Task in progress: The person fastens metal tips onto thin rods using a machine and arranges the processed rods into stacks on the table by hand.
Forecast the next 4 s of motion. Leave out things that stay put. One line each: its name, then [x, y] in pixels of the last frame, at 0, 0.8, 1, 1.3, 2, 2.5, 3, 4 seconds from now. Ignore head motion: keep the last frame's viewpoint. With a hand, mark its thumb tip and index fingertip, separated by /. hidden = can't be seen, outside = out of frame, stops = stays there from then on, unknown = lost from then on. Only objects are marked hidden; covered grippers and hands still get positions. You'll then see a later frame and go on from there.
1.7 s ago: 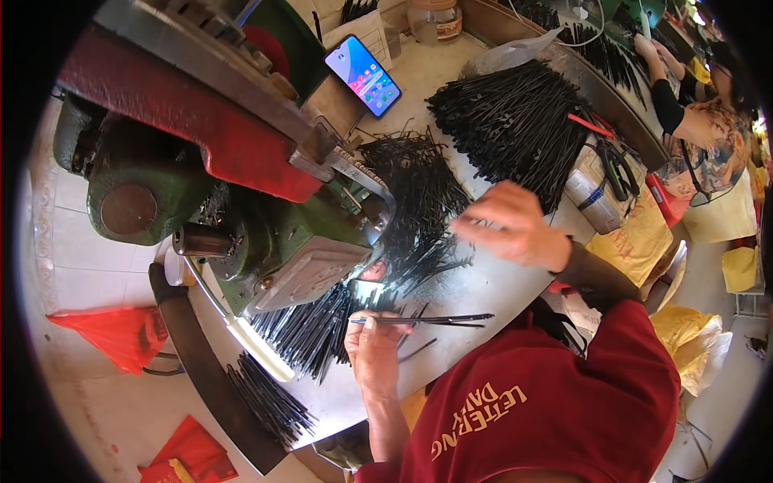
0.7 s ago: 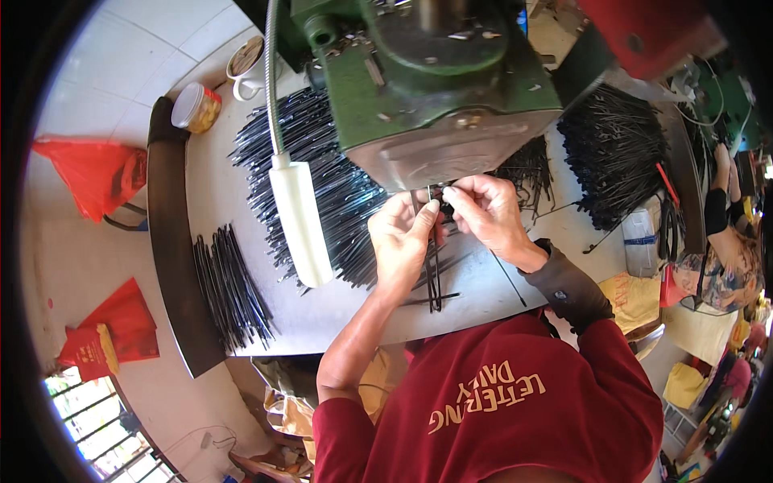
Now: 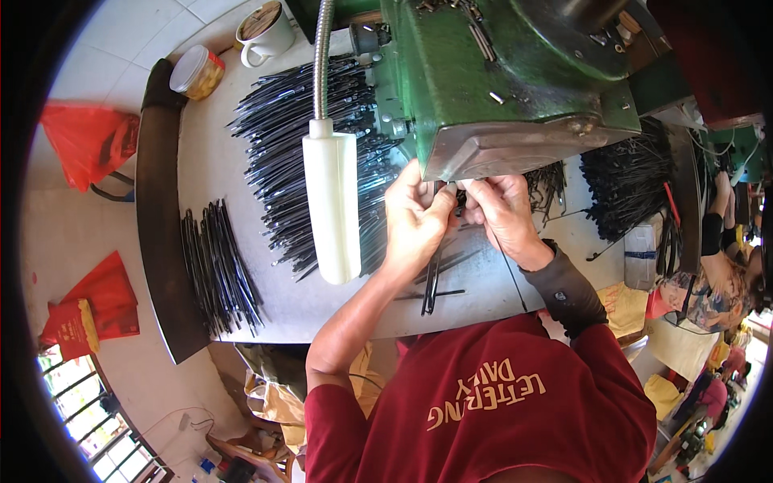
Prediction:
small bunch of long black rods: [435, 256] [426, 258] [446, 254] [446, 255] [444, 253] [445, 244] [216, 242] hidden
single thin black rod: [502, 258] [469, 279] [461, 284] [463, 280] [463, 281] [461, 290] hidden hidden
left hand: [451, 187]/[451, 168] [453, 187]/[451, 174] [460, 188]/[449, 167] [461, 186]/[450, 167] [460, 179]/[448, 162] [449, 173]/[441, 164] [232, 263]/[219, 252] [529, 303]/[537, 300]
right hand: [463, 180]/[459, 190] [470, 184]/[469, 213] [455, 226]/[456, 256] [455, 229]/[452, 260] [458, 212]/[449, 245] [460, 208]/[444, 239] [448, 244]/[446, 273] [637, 224]/[625, 224]

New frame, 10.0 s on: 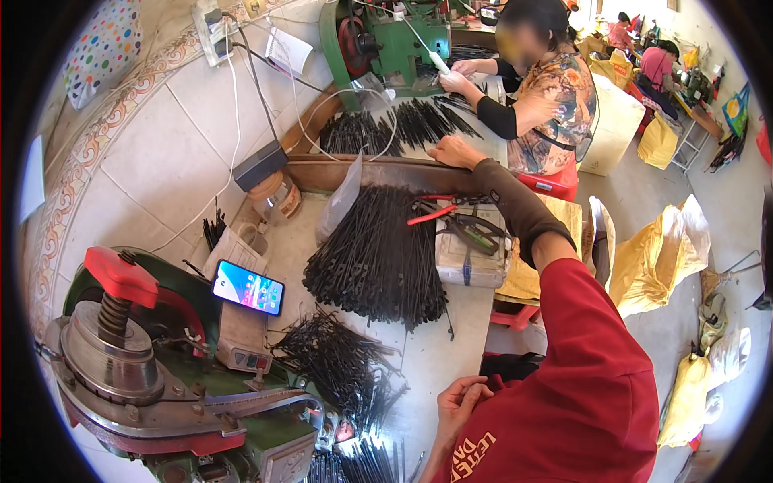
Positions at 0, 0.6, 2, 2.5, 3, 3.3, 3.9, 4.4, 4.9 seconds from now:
left hand: [478, 386]/[485, 379] [478, 387]/[484, 378] [480, 396]/[484, 381] [689, 361]/[694, 339] [704, 371]/[690, 352] [672, 438]/[659, 421] [495, 403]/[488, 382] [490, 410]/[478, 392] [481, 428]/[469, 410]
right hand: [427, 151]/[440, 153] [427, 151]/[439, 154] [405, 165]/[413, 162] [404, 173]/[405, 157] [406, 169]/[402, 148] [413, 172]/[405, 150] [422, 189]/[414, 174] [419, 342]/[412, 343] [432, 373]/[429, 370]

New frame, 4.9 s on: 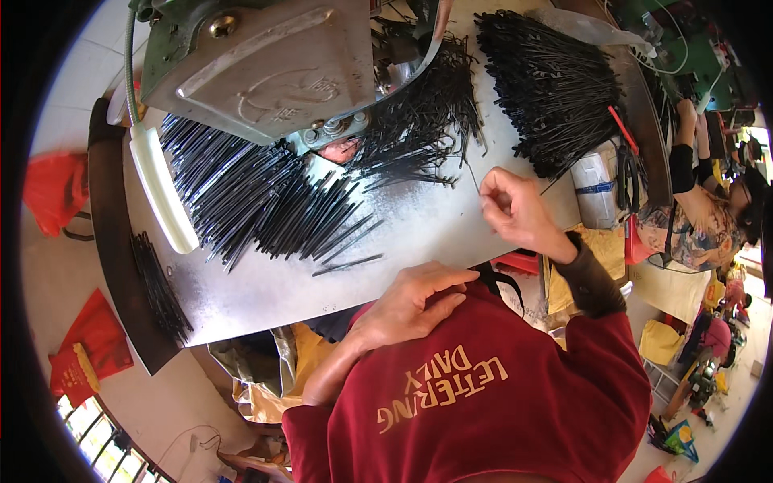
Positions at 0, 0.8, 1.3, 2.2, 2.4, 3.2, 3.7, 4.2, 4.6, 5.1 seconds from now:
few thin hooked black wires: [473, 178] [463, 153] [487, 174] [438, 228] [431, 224] [412, 223] [397, 216] hidden hidden hidden
thin metal-tipped black wire: hidden hidden hidden hidden hidden [462, 213] [414, 195] hidden hidden hidden
left hand: [460, 301]/[477, 275] [451, 302]/[466, 277] [455, 302]/[474, 278] [420, 239]/[427, 227] [412, 240]/[415, 232] [398, 246]/[398, 241] [397, 242]/[397, 237] [386, 257]/[386, 244] [387, 256]/[392, 247] [393, 257]/[396, 248]
right hand: [483, 204]/[484, 199] [472, 167]/[464, 153] [499, 220]/[496, 203] [463, 229]/[464, 225] [477, 213]/[475, 200] [490, 219]/[492, 219] [424, 211]/[437, 211] [420, 210]/[423, 206] [454, 154]/[441, 147] [453, 155]/[445, 150]

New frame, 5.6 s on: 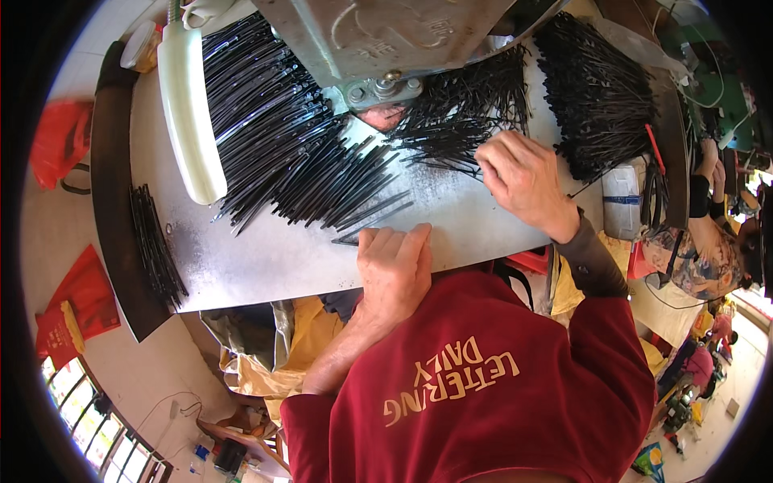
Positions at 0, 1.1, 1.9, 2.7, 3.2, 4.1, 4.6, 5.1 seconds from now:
bundle of short hooked black wires: [447, 145] [443, 149] [443, 147] [430, 166] [434, 173] [458, 183] [460, 185] [467, 187]
left hand: [421, 238]/[428, 230] [445, 206]/[449, 190] [442, 207]/[448, 192] [444, 218]/[448, 199] [401, 216]/[404, 200] [453, 187]/[448, 163] [454, 209]/[462, 178] [462, 207]/[465, 170]
right hand: [487, 161]/[488, 156] [494, 166]/[496, 156] [495, 154]/[499, 152] [467, 165]/[465, 153] [462, 188]/[455, 156] [486, 163]/[492, 150] [483, 159]/[488, 157] [534, 158]/[520, 141]

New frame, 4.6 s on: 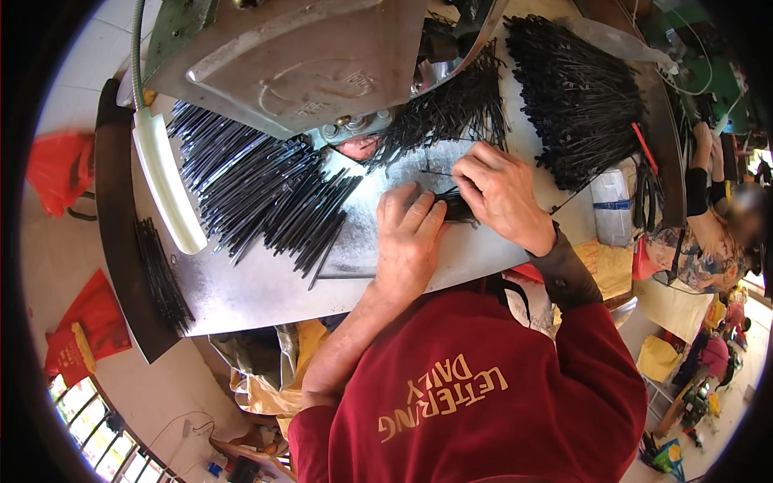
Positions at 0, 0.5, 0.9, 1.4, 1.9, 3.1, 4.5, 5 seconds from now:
left hand: [438, 231]/[442, 201] [445, 229]/[444, 193] [443, 228]/[442, 204] [442, 240]/[443, 219] [440, 238]/[442, 215] [442, 227]/[443, 191] [368, 208]/[386, 179] [370, 206]/[387, 181]
right hand: [462, 180]/[467, 177] [513, 174]/[498, 158] [503, 162]/[493, 148] [458, 187]/[462, 184] [494, 165]/[489, 156] [534, 190]/[502, 162] [452, 212]/[455, 176] [453, 211]/[455, 171]

